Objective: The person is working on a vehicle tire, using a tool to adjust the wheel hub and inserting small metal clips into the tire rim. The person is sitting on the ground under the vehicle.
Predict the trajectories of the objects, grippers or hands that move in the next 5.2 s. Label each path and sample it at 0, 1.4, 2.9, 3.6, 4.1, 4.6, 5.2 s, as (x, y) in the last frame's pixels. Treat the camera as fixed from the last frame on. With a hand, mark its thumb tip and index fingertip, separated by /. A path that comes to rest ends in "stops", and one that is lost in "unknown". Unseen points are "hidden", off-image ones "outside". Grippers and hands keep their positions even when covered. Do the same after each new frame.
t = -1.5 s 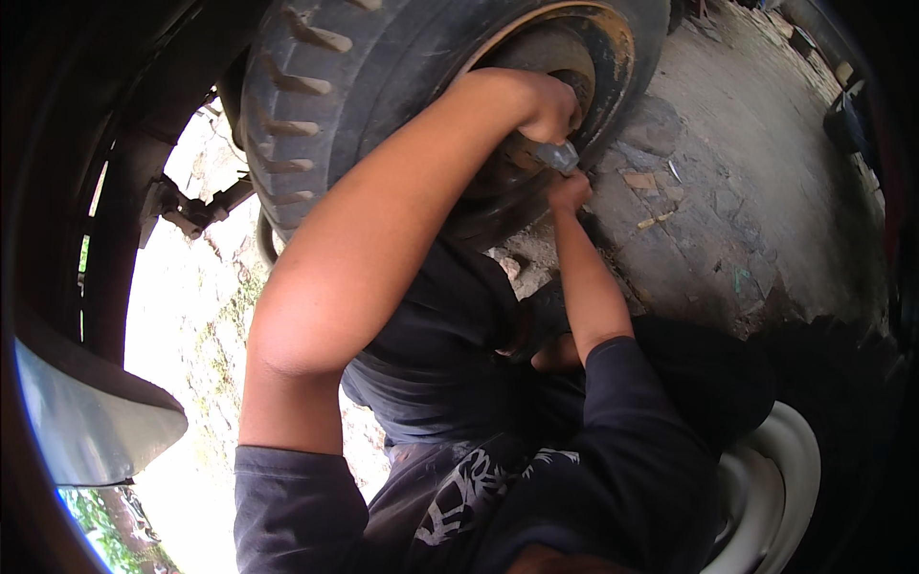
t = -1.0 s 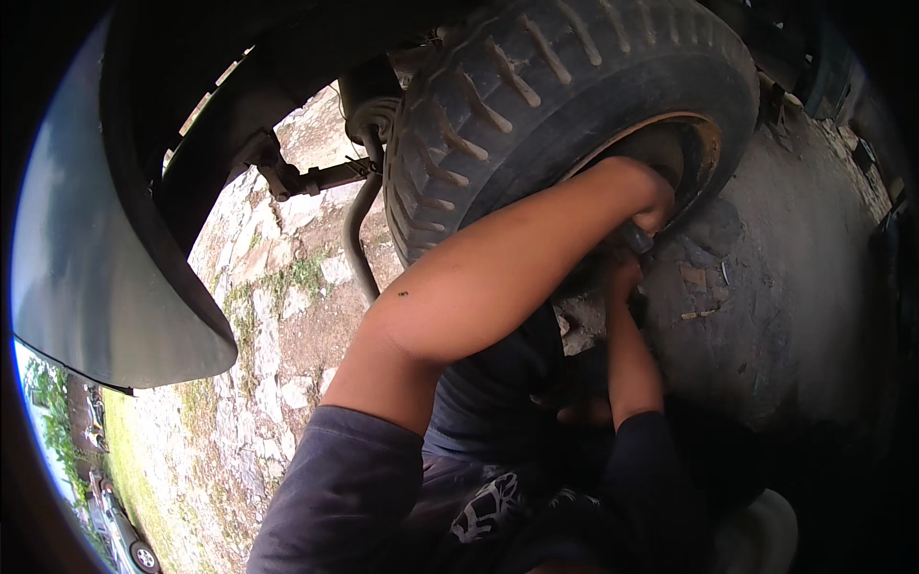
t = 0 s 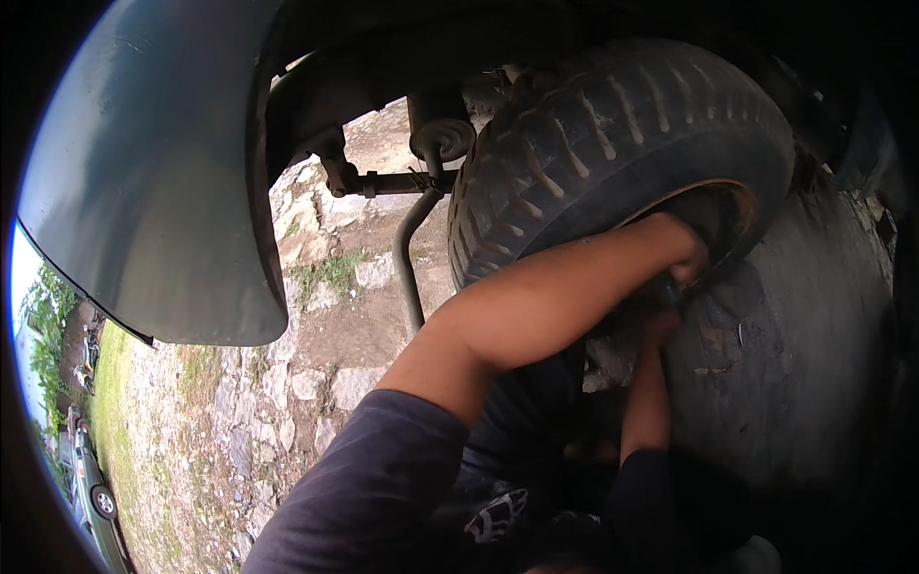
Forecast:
small reddish-brown sandpaper piece: hidden hidden (754, 222) (738, 198) (738, 244) (769, 217) (768, 244)
left hand: (686, 291)/(685, 278) (684, 288)/(697, 273) (685, 291)/(695, 274) (680, 285)/(693, 271) (715, 270)/(726, 255) (768, 224)/(777, 205) (770, 243)/(769, 226)
right hand: (650, 298)/(658, 298) (648, 308)/(650, 305) (749, 216)/(752, 213) (741, 204)/(750, 213) (747, 246)/(745, 246) (769, 228)/(770, 214) (776, 238)/(772, 227)

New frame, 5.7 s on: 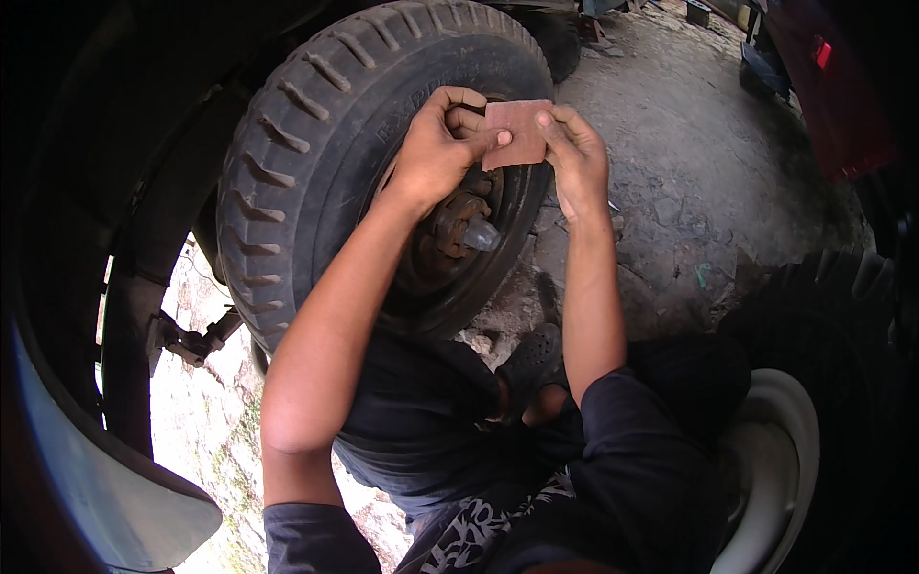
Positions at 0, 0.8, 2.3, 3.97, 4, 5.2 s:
small reddish-brown sandpaper piece: (517, 132) (513, 144) (555, 137) hidden hidden hidden
left hand: (506, 132)/(493, 114) (505, 134)/(499, 118) (541, 141)/(538, 123) (332, 116)/(294, 82) (331, 114)/(293, 80) (271, 352)/(257, 328)
right hand: (541, 113)/(532, 108) (538, 136)/(535, 126) (564, 111)/(553, 101) (421, 140)/(435, 120) (416, 149)/(430, 124) (386, 195)/(412, 145)

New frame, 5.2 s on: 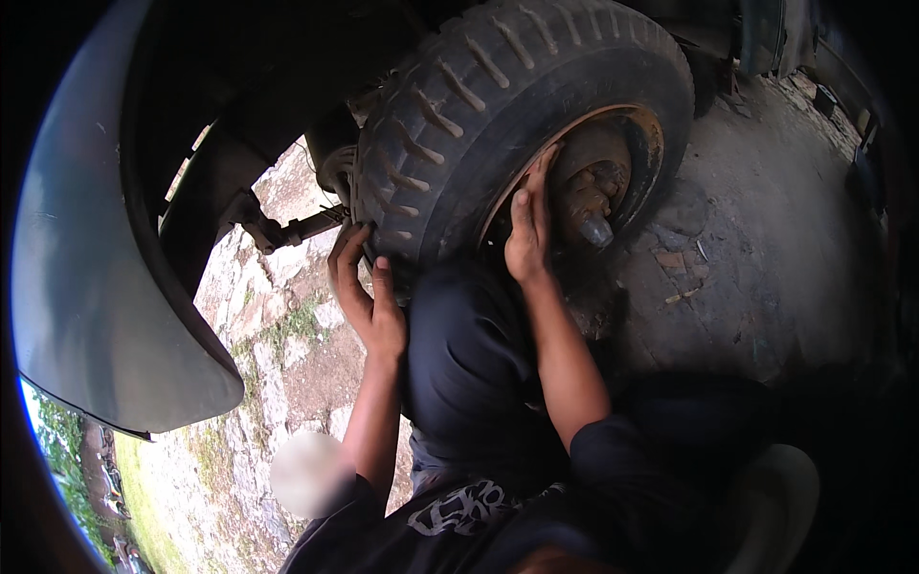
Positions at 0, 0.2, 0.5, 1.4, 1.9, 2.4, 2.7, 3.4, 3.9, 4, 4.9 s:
left hand: (374, 257)/(367, 231) (394, 213)/(376, 179) (438, 180)/(391, 128) (478, 158)/(437, 89) (470, 156)/(434, 80) (477, 137)/(448, 70) (527, 87)/(472, 19) (562, 56)/outside (554, 46)/outside (554, 47)/outside (571, 55)/(510, 11)
right hand: (545, 158)/(570, 125) (570, 150)/(588, 121) (608, 128)/(599, 112) (614, 126)/(611, 112) (566, 145)/(581, 123) (613, 118)/(607, 108) (589, 113)/(598, 110) (630, 103)/(597, 96) (558, 153)/(575, 123) (539, 173)/(566, 133) (505, 223)/(542, 164)

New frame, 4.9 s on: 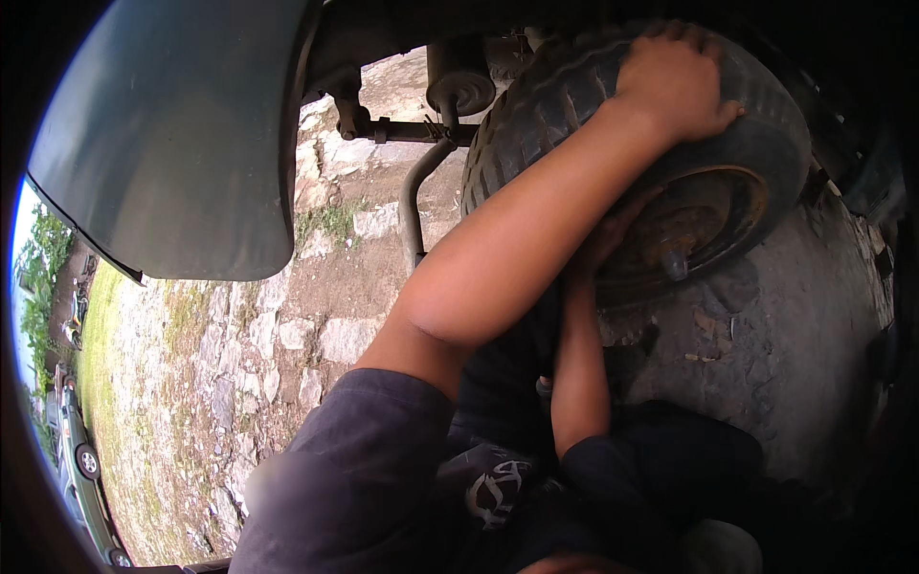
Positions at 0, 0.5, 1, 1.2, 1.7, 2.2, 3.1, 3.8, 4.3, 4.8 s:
small reddish-brown sandpaper piece: hidden hidden hidden hidden hidden hidden (698, 288) (669, 303) (665, 299) (734, 269)
left hand: (737, 109)/(703, 43) (725, 92)/(696, 28) (730, 89)/(687, 12) (773, 66)/(730, 44) (730, 28)/(692, 29) (701, 3)/(672, 12) (731, 25)/(709, 39) (766, 52)/(741, 49) (790, 88)/(780, 62) (709, 277)/(720, 260)
right hand: (622, 217)/(663, 182) (595, 240)/(621, 193) (635, 212)/(666, 174) (673, 193)/(689, 166) (778, 220)/(742, 201) (760, 210)/(726, 203) (713, 230)/(713, 230) (663, 307)/(671, 306) (667, 300)/(670, 305) (730, 263)/(734, 258)

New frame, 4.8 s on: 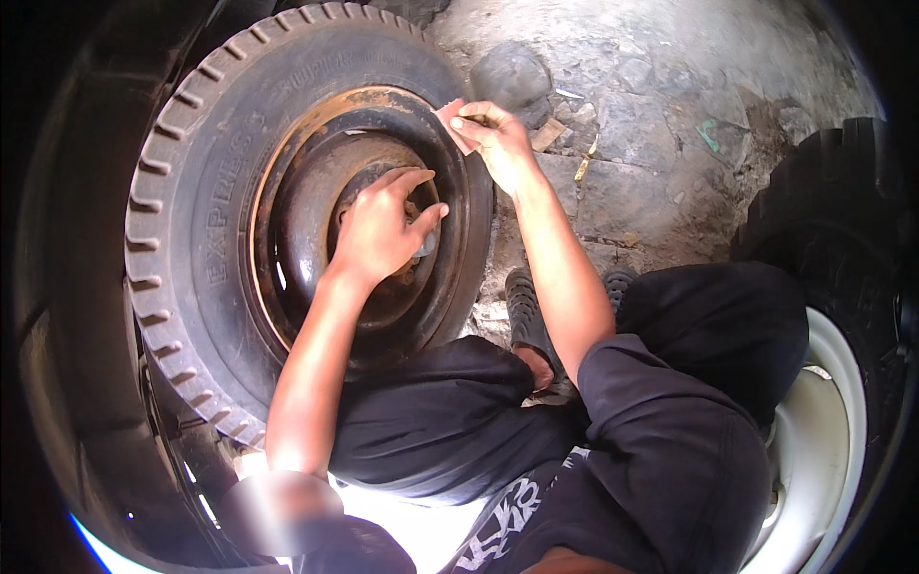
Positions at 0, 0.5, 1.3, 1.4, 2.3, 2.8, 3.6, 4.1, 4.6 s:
small reddish-brown sandpaper piece: (457, 123) (386, 143) (333, 234) (334, 234) (322, 244) (331, 240) (317, 244) (316, 233) (322, 239)
left hand: (436, 197)/(423, 166) (373, 154)/(381, 152) (321, 230)/(321, 216) (321, 228)/(319, 213) (308, 223)/(303, 206) (323, 231)/(324, 209) (322, 230)/(309, 200) (319, 226)/(317, 203) (323, 219)/(321, 204)
right hand: (453, 120)/(452, 105) (393, 137)/(391, 121) (355, 201)/(351, 182) (354, 196)/(351, 174) (348, 198)/(344, 181) (356, 188)/(349, 170) (341, 222)/(320, 190) (337, 214)/(328, 181) (340, 199)/(332, 176)

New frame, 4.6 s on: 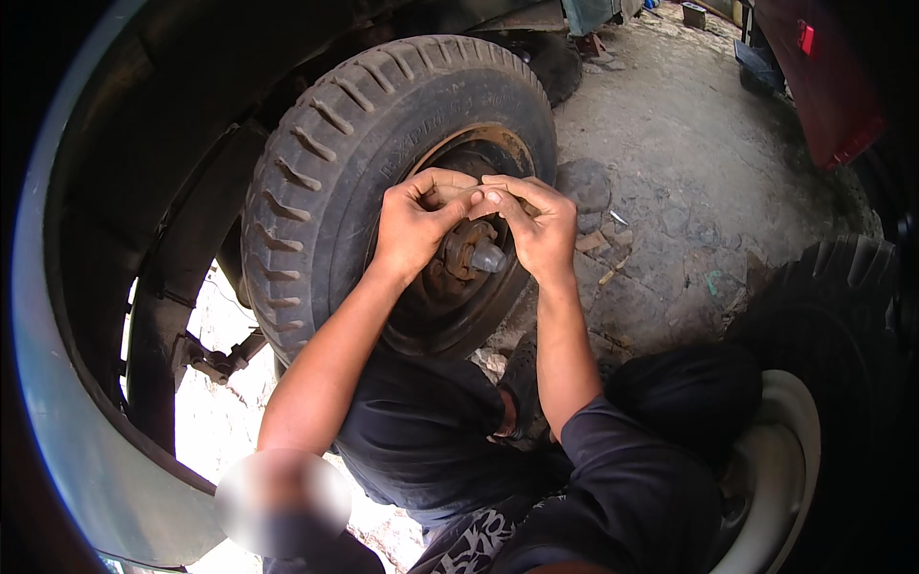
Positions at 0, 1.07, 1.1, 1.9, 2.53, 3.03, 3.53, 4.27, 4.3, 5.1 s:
small reddish-brown sandpaper piece: (482, 201) (493, 188) (495, 186) (443, 150) (452, 153) (424, 179) (452, 206) (441, 210) (438, 216) (430, 233)
left hand: (473, 194)/(474, 184) (481, 195)/(474, 169) (481, 193)/(475, 170) (371, 152)/(372, 138) (375, 146)/(372, 120) (376, 149)/(371, 122) (382, 164)/(381, 146) stops
right hand: (490, 189)/(491, 173) (492, 191)/(495, 166) (495, 188)/(497, 165) (440, 158)/(448, 148) (442, 159)/(449, 149) (423, 184)/(430, 171) (452, 214)/(456, 199) (439, 216)/(447, 208) (437, 220)/(444, 212) (435, 233)/(440, 230)

